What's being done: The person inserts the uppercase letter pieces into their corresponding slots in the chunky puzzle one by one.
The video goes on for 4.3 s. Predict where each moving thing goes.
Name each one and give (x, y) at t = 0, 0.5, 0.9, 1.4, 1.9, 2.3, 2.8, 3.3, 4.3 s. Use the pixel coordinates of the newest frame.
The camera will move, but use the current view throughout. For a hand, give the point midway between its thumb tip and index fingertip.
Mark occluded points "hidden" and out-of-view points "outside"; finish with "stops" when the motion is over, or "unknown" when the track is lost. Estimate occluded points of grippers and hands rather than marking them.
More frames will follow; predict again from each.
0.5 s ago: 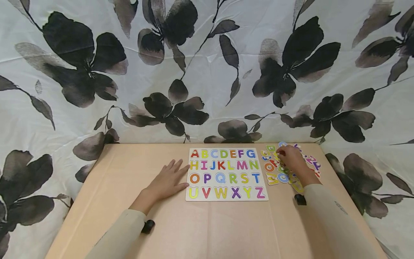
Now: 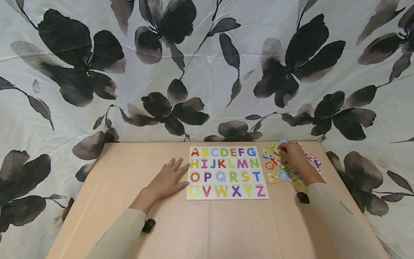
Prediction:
yellow letter B piece: (278, 152) (266, 154) (248, 157) (224, 156) (208, 151) (205, 152) stops
right hand: (279, 151) (267, 153) (248, 157) (223, 156) (207, 152) (202, 152) (203, 150) (220, 151) (275, 144)

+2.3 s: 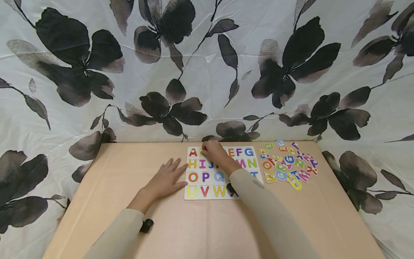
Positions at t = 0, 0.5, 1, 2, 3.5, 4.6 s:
light blue letter C piece: (280, 143) (280, 143) (280, 143) (280, 143) (279, 146) (248, 152)
right hand: (200, 153) (201, 151) (218, 152) (273, 145) (281, 146) (249, 150)

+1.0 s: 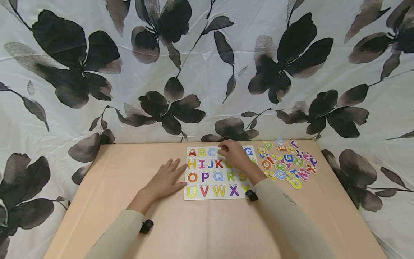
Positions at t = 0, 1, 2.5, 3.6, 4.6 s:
light blue letter C piece: (279, 142) (279, 142) (277, 142) (247, 149) (213, 149)
right hand: (217, 150) (271, 142) (279, 142) (248, 147) (212, 148)

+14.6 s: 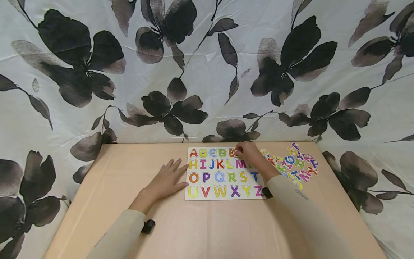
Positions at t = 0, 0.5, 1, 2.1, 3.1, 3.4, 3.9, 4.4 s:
purple letter F piece: (295, 145) (295, 145) (295, 145) (295, 145) (295, 144) (295, 145) (293, 146) (280, 148)
right hand: (234, 153) (229, 151) (234, 151) (294, 146) (297, 145) (297, 146) (296, 146) (280, 149)

